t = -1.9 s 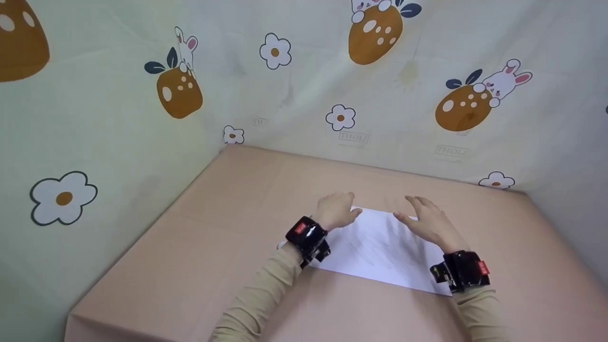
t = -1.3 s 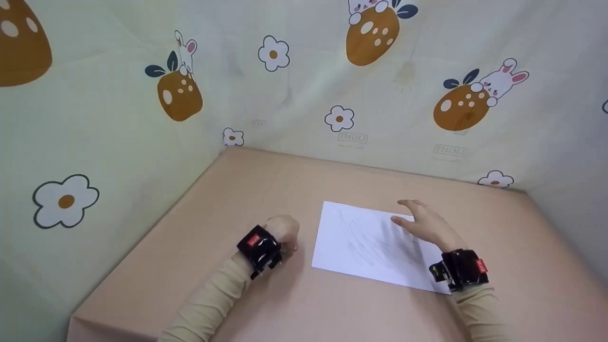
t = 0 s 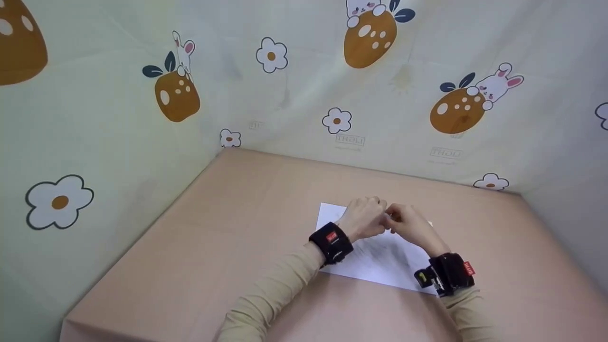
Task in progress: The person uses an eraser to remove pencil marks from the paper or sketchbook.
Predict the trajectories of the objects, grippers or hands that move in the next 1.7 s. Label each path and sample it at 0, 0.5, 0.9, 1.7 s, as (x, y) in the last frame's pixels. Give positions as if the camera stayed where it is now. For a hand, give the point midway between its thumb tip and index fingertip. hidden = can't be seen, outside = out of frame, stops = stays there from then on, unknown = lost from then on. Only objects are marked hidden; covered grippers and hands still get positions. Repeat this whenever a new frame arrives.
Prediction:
small white eraser: hidden (396, 218) (420, 226) (413, 229)
left hand: (377, 221) (360, 225) (336, 241) (335, 242)
right hand: (378, 222) (394, 222) (416, 229) (415, 235)

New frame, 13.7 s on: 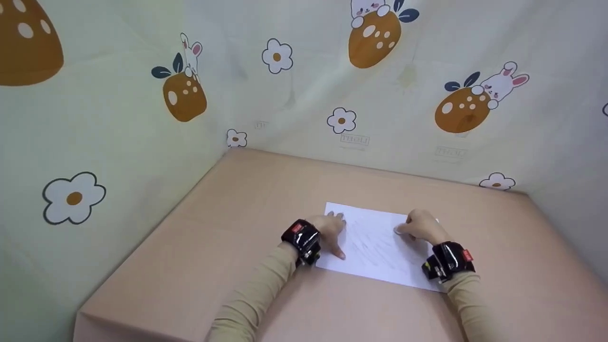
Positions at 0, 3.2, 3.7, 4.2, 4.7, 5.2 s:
small white eraser: (399, 230) (399, 227) (397, 230) (393, 230) (416, 227) (415, 226)

